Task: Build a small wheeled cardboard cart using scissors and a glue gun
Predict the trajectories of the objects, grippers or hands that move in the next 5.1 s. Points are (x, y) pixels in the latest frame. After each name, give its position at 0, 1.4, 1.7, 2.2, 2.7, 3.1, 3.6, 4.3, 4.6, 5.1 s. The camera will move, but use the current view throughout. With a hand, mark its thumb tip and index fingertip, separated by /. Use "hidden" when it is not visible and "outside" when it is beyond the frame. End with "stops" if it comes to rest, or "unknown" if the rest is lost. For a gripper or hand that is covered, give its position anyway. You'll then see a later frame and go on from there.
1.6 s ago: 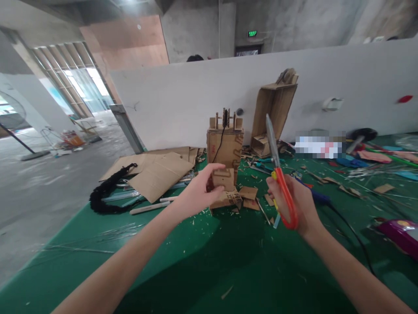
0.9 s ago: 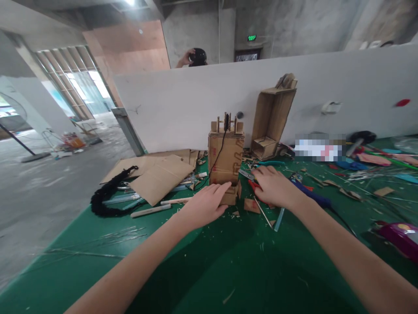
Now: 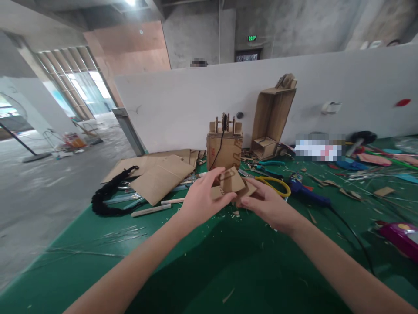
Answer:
cardboard square: (232, 181) (238, 191) (235, 193) (232, 196) (225, 185) (226, 182) (233, 183) (239, 186) (244, 194) (260, 179)
cardboard square: (246, 191) hidden (248, 238) (246, 234) stops
thin wooden stick: (274, 228) (278, 229) (282, 235) (259, 184) (244, 189) (234, 188) (236, 194) (240, 197) hidden hidden
left hand: (232, 194)/(225, 170) (223, 198)/(233, 197) (240, 242)/(239, 235) (233, 200)/(232, 194) (228, 186)/(229, 182) (225, 187)/(226, 185) (230, 192)/(231, 183) (233, 198)/(236, 186) (235, 205)/(241, 193) (256, 234)/(255, 208)
right hand: (240, 197)/(234, 179) (260, 202)/(258, 201) (261, 202)/(254, 199) (281, 181)/(277, 175) (261, 196)/(253, 188) (243, 196)/(237, 200) (237, 197)/(239, 207) (243, 199)/(248, 207) (238, 199)/(242, 210) (261, 183)/(258, 186)

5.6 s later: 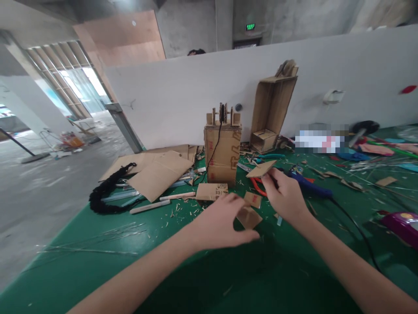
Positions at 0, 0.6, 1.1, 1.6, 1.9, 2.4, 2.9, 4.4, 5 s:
cardboard square: (261, 169) (263, 173) (242, 185) (245, 182) (243, 185) (247, 182) (248, 181) (268, 203) (267, 207)
cardboard square: (249, 217) (229, 179) (229, 173) (232, 177) (235, 178) (242, 183) (243, 181) (258, 203) (256, 207)
thin wooden stick: hidden (256, 168) (236, 183) (236, 183) (237, 184) hidden hidden hidden hidden
left hand: (261, 234)/(253, 209) (222, 182)/(223, 171) (227, 184)/(229, 175) (226, 189)/(234, 181) (228, 191)/(235, 179) (234, 198)/(245, 181) (243, 189)/(242, 187) (253, 224)/(262, 203) (251, 227)/(262, 207)
right hand: (263, 174)/(257, 176) (263, 181)/(261, 181) (248, 193)/(247, 195) (242, 188)/(250, 195) (243, 188)/(252, 193) (247, 192)/(249, 197) (244, 185)/(253, 193) (273, 170)/(256, 179) (256, 184)/(252, 189)

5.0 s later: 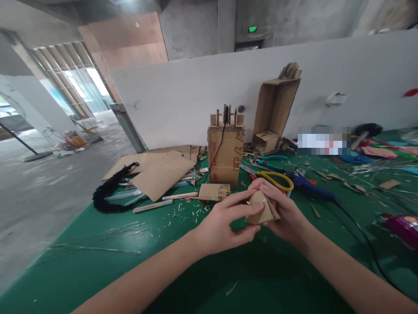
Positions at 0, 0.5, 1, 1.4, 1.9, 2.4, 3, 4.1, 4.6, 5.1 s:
cardboard square: (271, 208) (275, 214) (251, 189) (245, 182) (248, 188) (236, 188) (238, 189) (252, 208) (258, 202) (257, 203)
cardboard square: (260, 208) (264, 214) (244, 187) (240, 181) (246, 180) (225, 185) (234, 190) (249, 208) (254, 202) (253, 203)
thin wooden stick: hidden hidden (237, 186) (228, 176) (239, 171) (246, 187) (246, 190) (241, 204) (245, 200) (244, 202)
left hand: (254, 227)/(266, 208) (258, 234)/(268, 216) (246, 202)/(242, 179) (235, 185)/(220, 167) (254, 206)/(250, 186) (233, 192)/(233, 192) (231, 198)/(232, 199) (235, 206)/(234, 213) (237, 202)/(237, 207) (238, 201)/(239, 208)
right hand: (259, 185)/(255, 190) (255, 186)/(258, 197) (252, 183)/(242, 183) (247, 189)/(244, 189) (249, 189)/(247, 189) (257, 182)/(255, 178) (241, 197)/(242, 173) (249, 219)/(248, 206) (250, 210)/(251, 203) (248, 211)/(252, 204)

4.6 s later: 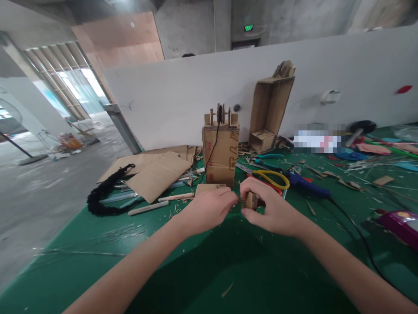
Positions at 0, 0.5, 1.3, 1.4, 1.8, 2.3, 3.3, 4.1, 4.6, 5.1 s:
red and yellow scissors: (263, 177) (263, 177) (263, 177) (263, 177) (256, 178) (262, 168) (252, 195) (244, 200) stops
cardboard square: (253, 201) (252, 203) (246, 205) (246, 202) (236, 184) (219, 178) (198, 158) (210, 170) (205, 163) (210, 168)
cardboard square: (249, 201) (248, 203) (243, 205) (243, 202) (228, 185) (220, 179) (203, 167) hidden hidden hidden
thin wooden stick: (240, 200) (239, 202) (235, 202) (235, 198) (243, 181) (221, 177) (198, 155) (209, 168) hidden hidden
left hand: (232, 202)/(232, 207) (233, 202)/(234, 208) (229, 201)/(230, 207) (227, 200)/(230, 203) (219, 189)/(222, 192) (216, 185)/(220, 177) (209, 168)/(212, 169) (211, 182)/(216, 183) (212, 166)/(208, 162) (217, 169)/(210, 168)
right hand: (245, 210)/(246, 202) (243, 211)/(247, 204) (236, 215)/(232, 199) (236, 213)/(231, 189) (266, 185)/(265, 176) (272, 180)/(274, 173) (249, 200)/(242, 215) (235, 207)/(236, 212) (236, 207)/(238, 213) (237, 208)/(250, 215)

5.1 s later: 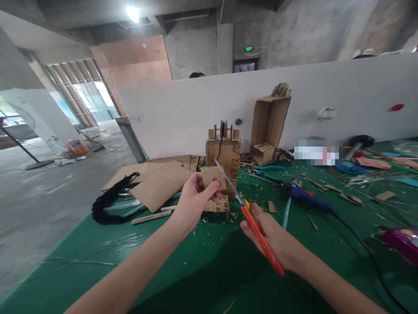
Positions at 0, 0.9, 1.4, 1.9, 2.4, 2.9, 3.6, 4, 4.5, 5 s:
red and yellow scissors: (246, 210) (251, 214) (249, 214) (252, 212) (255, 213) (254, 212) (255, 212) (259, 207) (255, 211) (254, 211)
cardboard square: (214, 180) (218, 181) (218, 181) (221, 183) (221, 185) (220, 186) (223, 188) (216, 182) (215, 180) (221, 184)
left hand: (220, 181)/(213, 179) (224, 183)/(221, 183) (224, 182)/(222, 185) (227, 185)/(225, 182) (226, 187)/(223, 187) (223, 187)/(221, 188) (227, 192)/(227, 188) (221, 187)/(220, 180) (219, 183)/(218, 177) (226, 185)/(224, 183)
right hand: (239, 220)/(251, 227) (242, 226)/(252, 229) (240, 219)/(253, 230) (244, 220)/(247, 228) (250, 219)/(255, 223) (249, 224)/(257, 227) (248, 222)/(253, 221) (252, 220)/(252, 223) (249, 226)/(253, 228) (247, 222)/(255, 227)

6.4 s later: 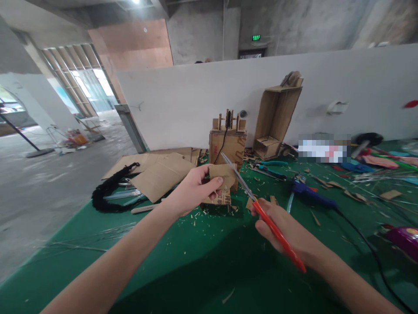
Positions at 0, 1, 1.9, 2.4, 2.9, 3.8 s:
cardboard square: (222, 177) (224, 175) (223, 176) (223, 179) (224, 177) (220, 169)
left hand: (223, 177)/(223, 180) (224, 172)/(225, 177) (223, 173)/(223, 180) (224, 178)/(219, 187) (222, 177)/(219, 186) (223, 173)/(220, 168)
right hand: (251, 220)/(259, 226) (252, 218)/(252, 221) (251, 222)/(257, 227) (250, 220)/(254, 220) (251, 222)/(254, 218) (253, 216)/(261, 227)

